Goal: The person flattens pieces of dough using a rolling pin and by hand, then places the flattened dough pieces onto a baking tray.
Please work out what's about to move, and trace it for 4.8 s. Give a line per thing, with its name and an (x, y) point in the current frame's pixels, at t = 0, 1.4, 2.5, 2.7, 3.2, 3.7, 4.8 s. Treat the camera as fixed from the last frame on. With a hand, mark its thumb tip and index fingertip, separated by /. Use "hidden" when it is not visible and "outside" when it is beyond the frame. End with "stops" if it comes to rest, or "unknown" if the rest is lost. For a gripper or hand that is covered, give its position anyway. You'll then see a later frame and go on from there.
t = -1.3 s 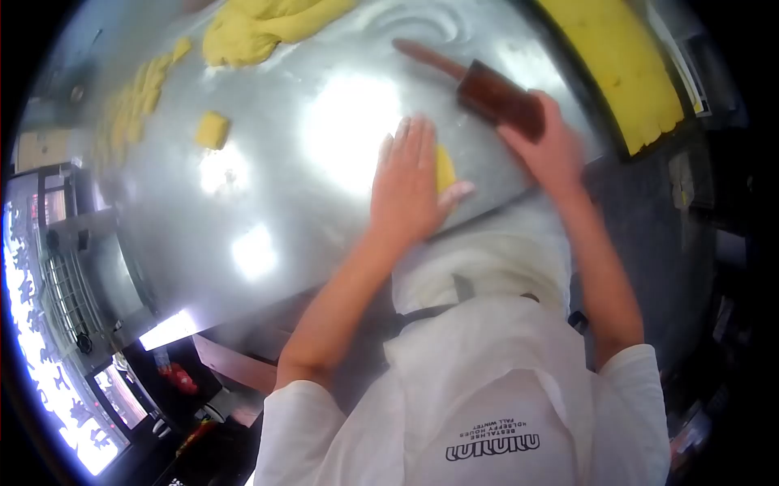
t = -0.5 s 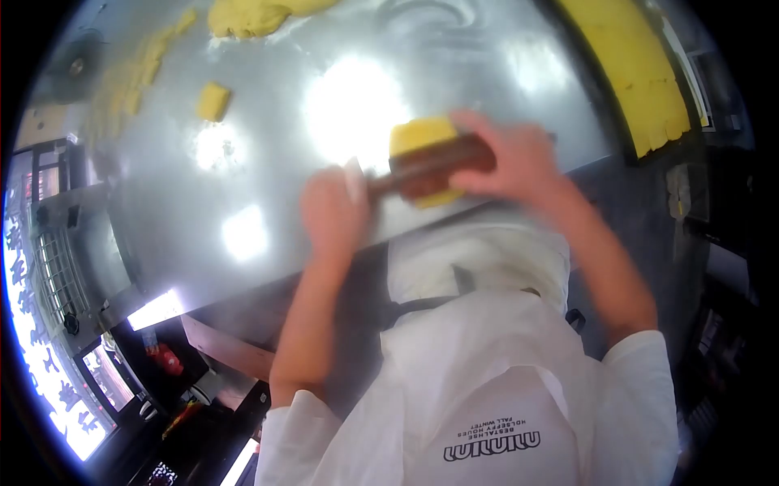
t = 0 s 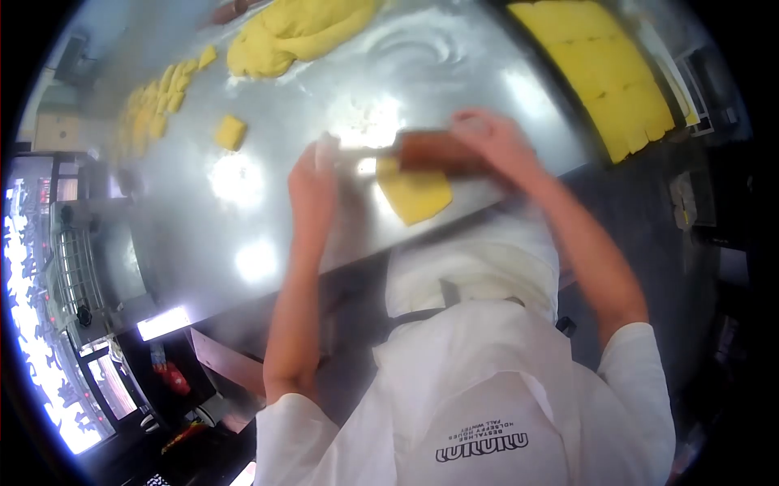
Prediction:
brown wooden rolling pin: (443, 152) (496, 110) (407, 133) (408, 136) (421, 158) (467, 98) (474, 85)
flat yellow dough piece: (413, 186) (420, 172) (416, 160) stops
left hand: (327, 141)/(339, 149) (447, 208)/(437, 146) (343, 131)/(337, 136) (347, 139)/(340, 144) (352, 159)/(351, 182) (377, 159)/(363, 133) (387, 165)/(371, 132)
right hand: (455, 133)/(462, 116) (507, 125)/(526, 106) (419, 103)/(426, 94) (423, 115)/(433, 101) (434, 164)/(440, 121) (488, 102)/(498, 102) (433, 138)/(450, 138)

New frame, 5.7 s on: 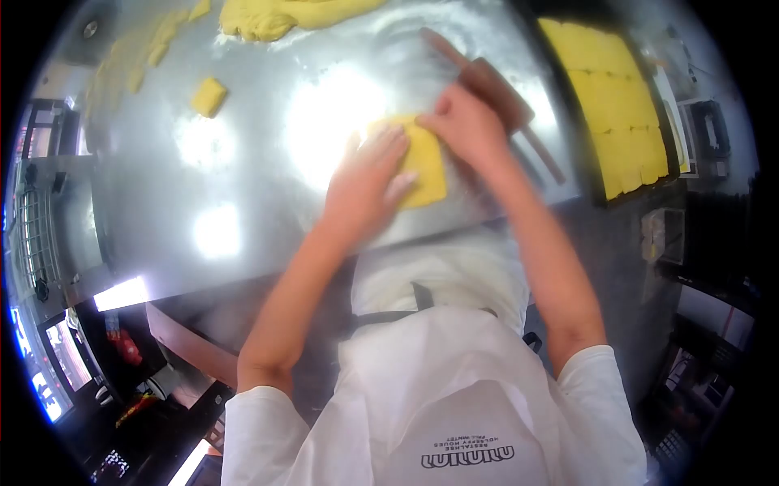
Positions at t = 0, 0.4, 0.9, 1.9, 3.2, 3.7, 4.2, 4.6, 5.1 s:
brown wooden rolling pin: (495, 97) (496, 91) (516, 106) (513, 118) (513, 119) (510, 116) (418, 151) (480, 95) (481, 99)
left hand: (408, 175)/(404, 134) (456, 182)/(430, 123) (459, 180)/(430, 127) (405, 226)/(394, 154) (425, 211)/(417, 149) (460, 195)/(432, 134) (343, 142)/(330, 156) (353, 177)/(342, 150) (359, 172)/(351, 144)
right hand: (422, 116)/(444, 112) (497, 111)/(518, 83) (514, 134)/(544, 103) (507, 144)/(543, 117) (509, 145)/(544, 117) (506, 143)/(540, 114) (433, 159)/(441, 121) (497, 107)/(508, 105) (470, 158)/(472, 130)

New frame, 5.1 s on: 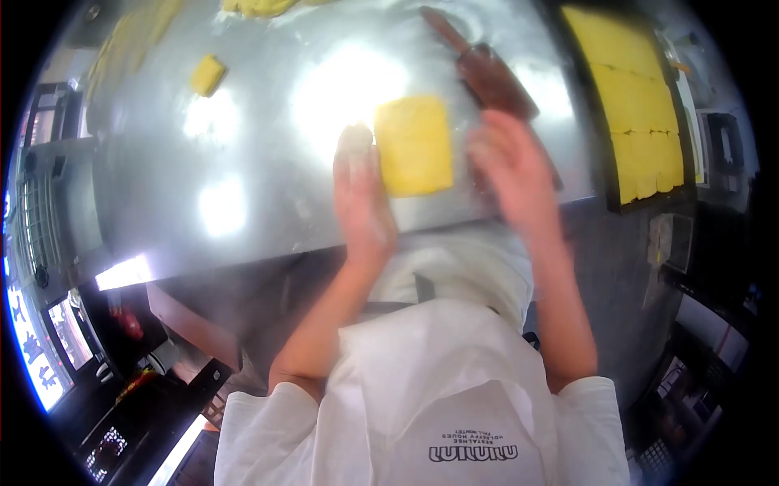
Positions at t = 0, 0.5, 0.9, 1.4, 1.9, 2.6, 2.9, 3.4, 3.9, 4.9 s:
brown wooden rolling pin: (497, 85) (497, 85) (498, 91) (441, 144) (424, 134) (503, 71) (538, 67) (527, 74) stops
flat yellow dough piece: (414, 146) (415, 147) (408, 141) (414, 149) (414, 149) (414, 149) (416, 151) (440, 161) (517, 201) (607, 53)
left hand: (357, 161)/(351, 128) (391, 172)/(380, 132) (483, 164)/(434, 101) (338, 132)/(333, 134) (345, 127)/(337, 154) (384, 96)/(373, 73) (418, 125)/(405, 104) (444, 145)/(421, 130) (521, 243)/(536, 222) (603, 16)/(583, 13)
right hand: (480, 151)/(484, 119) (478, 163)/(481, 135) (502, 124)/(528, 92) (469, 166)/(471, 111) (442, 147)/(454, 91) (528, 84)/(540, 77) (554, 90)/(569, 86) (539, 174)/(533, 145) (568, 191)/(528, 177) (616, 73)/(607, 80)

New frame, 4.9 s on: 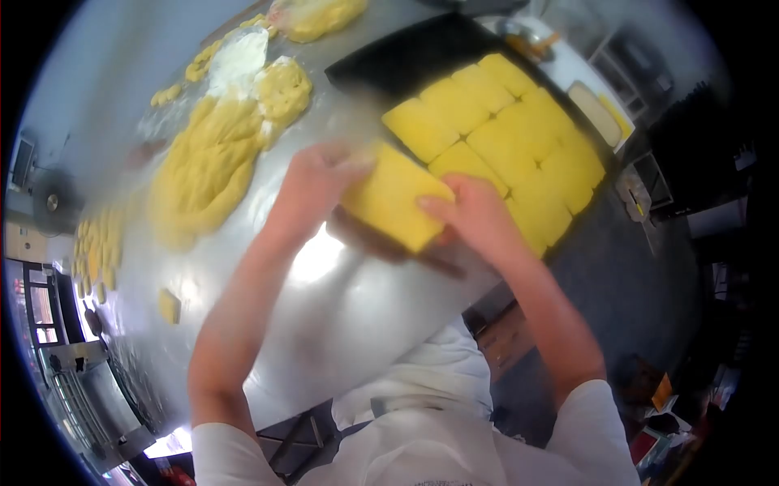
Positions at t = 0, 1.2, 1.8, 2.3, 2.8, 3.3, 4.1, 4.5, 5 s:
brown wooden rolling pin: (371, 237) (371, 237) (371, 237) (371, 237) (371, 237) (371, 237) (388, 257) (388, 269) (404, 254)
flat yellow dough piece: (397, 197) (383, 93) stops
small yellow dough piece: (169, 306) (169, 306) (169, 306) (169, 306) (169, 306) (169, 306) (169, 306) (169, 306) (171, 275)
left hand: (372, 161)/(368, 157) (368, 68)/(366, 65) (377, 99)/(364, 81) (382, 97)/(363, 83) (378, 97)/(363, 81) (368, 324)/(349, 268) (253, 327)/(223, 302) (181, 339)/(167, 336) (174, 278)/(166, 279)
right hand: (422, 200)/(425, 204) (394, 91)/(407, 99) (393, 70)/(393, 78) (378, 59)/(370, 55) (378, 66)/(361, 61) (363, 181)/(362, 134) (389, 279)/(389, 241) (395, 291)/(394, 256) (402, 276)/(416, 240)

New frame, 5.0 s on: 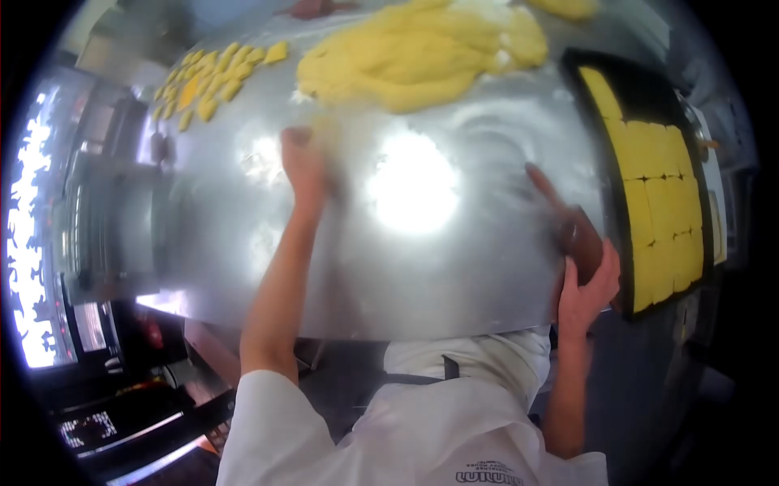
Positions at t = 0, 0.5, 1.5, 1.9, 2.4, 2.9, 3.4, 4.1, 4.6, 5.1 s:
brown wooden rolling pin: (581, 242) (586, 243) (580, 242) (567, 250) (565, 248) (543, 237) (466, 292) (538, 223) (579, 238) (578, 237)
small yellow dough piece: (323, 129) (470, 148) (438, 235) (462, 271) (467, 276) (458, 271) (458, 271) (458, 271) (478, 188) (461, 152)
left hand: (325, 133)/(311, 130) (470, 182)/(469, 160) (435, 233)/(429, 214) (469, 301)/(468, 253) (501, 305)/(489, 248) (463, 272)/(446, 230) (403, 267)/(393, 282) (443, 255)/(428, 227) (480, 183)/(464, 173) (469, 136)/(457, 135)
right hand: (574, 259)/(608, 237) (580, 260)/(613, 241) (575, 265)/(609, 244) (564, 273)/(598, 249) (567, 278)/(596, 243) (543, 274)/(568, 234) (476, 306)/(489, 255) (560, 234)/(564, 219) (590, 259)/(604, 248) (592, 258)/(605, 247)

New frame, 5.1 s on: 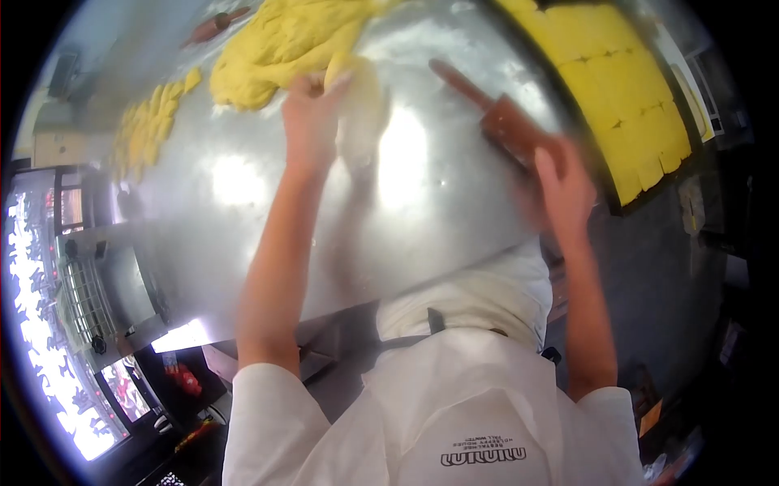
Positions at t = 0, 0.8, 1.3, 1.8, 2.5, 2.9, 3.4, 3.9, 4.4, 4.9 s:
brown wooden rolling pin: (520, 136) (497, 160) (420, 232) (409, 200) (428, 238) (480, 137) (501, 143) (494, 152) (413, 226) (397, 163)
small yellow dough piece: (354, 95) (393, 165) (412, 204) (412, 204) (412, 204) (412, 204) (416, 197) (413, 195) (402, 203) (402, 203)
left hand: (344, 76)/(341, 81) (466, 214)/(409, 165) (336, 226)/(335, 223) (344, 207)/(340, 219) (359, 240)/(359, 253) (393, 182)/(378, 164) (402, 218)/(397, 203) (462, 219)/(415, 164) (338, 214)/(333, 218) (324, 164)/(322, 177)
right hand: (539, 151)/(555, 137) (501, 190)/(534, 148) (439, 248)/(439, 199) (415, 194)/(433, 167) (439, 251)/(451, 203) (509, 141)/(517, 132) (525, 157)/(537, 142) (499, 184)/(529, 144) (426, 245)/(435, 197) (406, 125)/(424, 127)

